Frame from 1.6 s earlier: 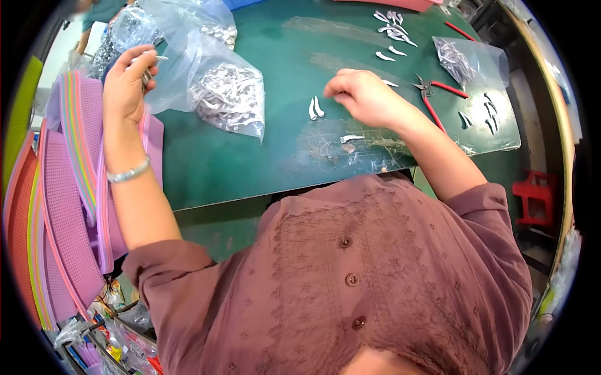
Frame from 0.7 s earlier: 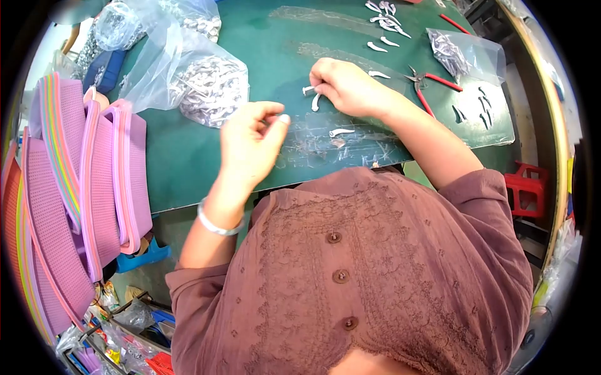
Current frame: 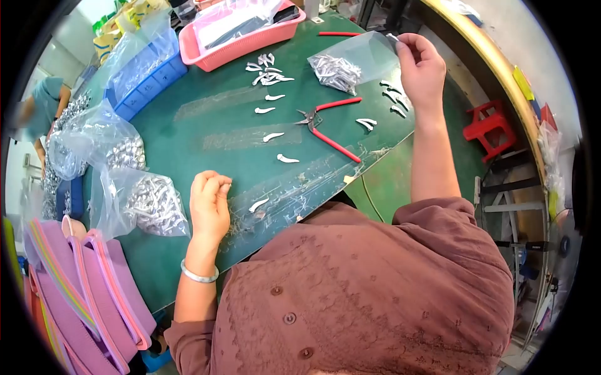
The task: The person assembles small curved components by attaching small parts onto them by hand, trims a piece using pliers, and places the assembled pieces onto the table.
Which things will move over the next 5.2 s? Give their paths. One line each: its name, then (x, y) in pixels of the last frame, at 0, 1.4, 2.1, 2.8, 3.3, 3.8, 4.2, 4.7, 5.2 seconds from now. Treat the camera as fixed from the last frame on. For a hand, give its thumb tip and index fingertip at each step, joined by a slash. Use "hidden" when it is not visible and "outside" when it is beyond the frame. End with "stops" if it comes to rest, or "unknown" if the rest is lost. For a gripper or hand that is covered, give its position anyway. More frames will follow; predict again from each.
small curved silver piece: (258, 204) (258, 204) (258, 204) (258, 204) (258, 204) (258, 204) (253, 205) (247, 213) (250, 209)
left hand: (225, 184)/(227, 180) (225, 204)/(228, 199) (221, 209)/(225, 198) (219, 207)/(227, 201) (206, 211)/(213, 204) (93, 205)/(92, 198) (188, 232)/(187, 224) (243, 223)/(241, 214) (235, 216)/(241, 212)
right hand: (395, 46)/(394, 39) (239, 192)/(230, 188) (246, 195)/(233, 183) (247, 190)/(234, 186) (250, 189)/(236, 187) (271, 189)/(263, 183) (259, 205)/(258, 201) (258, 215)/(257, 213) (259, 204)/(249, 204)

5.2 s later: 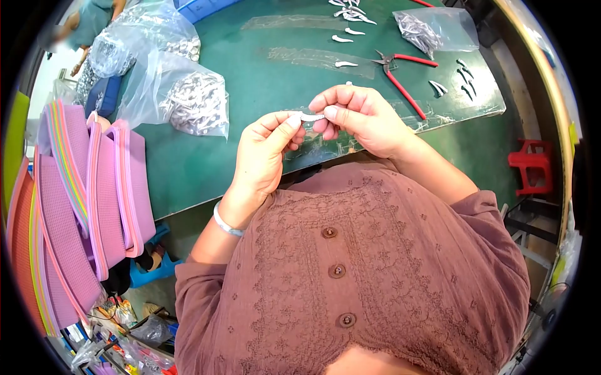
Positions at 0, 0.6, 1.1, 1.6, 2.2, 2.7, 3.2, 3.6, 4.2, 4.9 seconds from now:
small curved silver piece: (312, 117) (312, 113) (311, 114) (310, 115) (308, 116) (302, 115) (280, 119) (112, 80) hidden hidden
small curved silver piece: (349, 83) (349, 83) (349, 83) (349, 83) (349, 83) (349, 83) (349, 83) (349, 83) (348, 83) (325, 100)
left hand: (294, 117)/(301, 117) (292, 118)/(300, 115) (292, 121)/(300, 119) (293, 121)/(302, 121) (293, 124)/(300, 120) (293, 125)/(295, 115) (281, 125)/(280, 116) (115, 80)/(114, 80) (276, 109)/(279, 100) (322, 111)/(320, 99)
right hand: (327, 109)/(314, 109) (329, 103)/(313, 104) (327, 105)/(313, 104) (326, 106)/(313, 105) (324, 107)/(312, 105) (320, 110)/(307, 102) (306, 121)/(293, 109) (333, 97)/(326, 86) (355, 86)/(354, 84) (333, 103)/(325, 107)

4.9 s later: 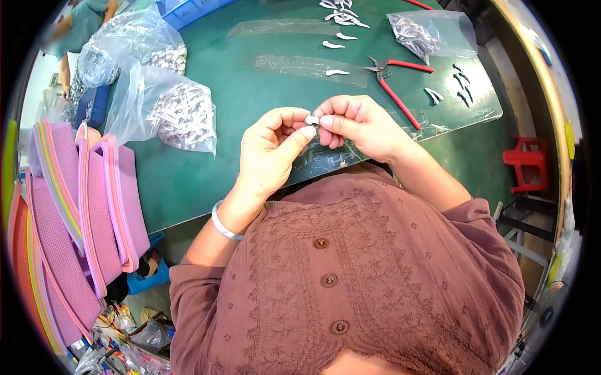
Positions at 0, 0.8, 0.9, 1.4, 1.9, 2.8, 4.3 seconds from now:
small curved silver piece: (314, 120) (313, 118) (312, 119) (308, 125) (305, 129) (305, 134) hidden
small curved silver piece: (336, 72) (336, 72) (336, 72) (336, 72) (336, 72) (334, 73) (376, 120)
left hand: (311, 130)/(309, 116) (302, 127)/(301, 115) (301, 127)/(300, 116) (297, 132)/(296, 116) unknown
right hand: (323, 120)/(314, 124) (328, 117)/(313, 111) (328, 118)/(313, 111) (327, 125)/(313, 102) (325, 129)/(310, 104) (347, 72)/(345, 69) (389, 134)/(393, 132)

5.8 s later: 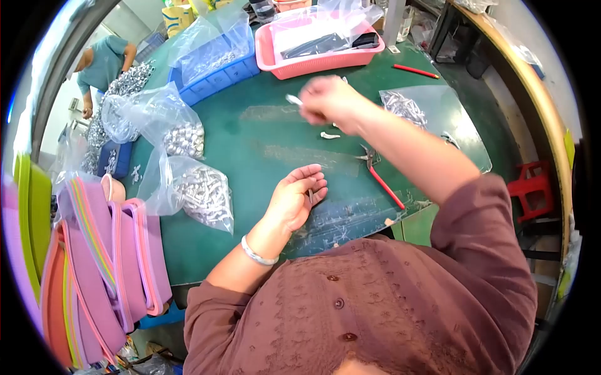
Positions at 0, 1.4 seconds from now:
small curved silver piece: (295, 100) (316, 86)
left hand: (314, 178)/(317, 168) (343, 96)/(344, 101)
right hand: (305, 108)/(306, 109) (466, 168)/(461, 164)

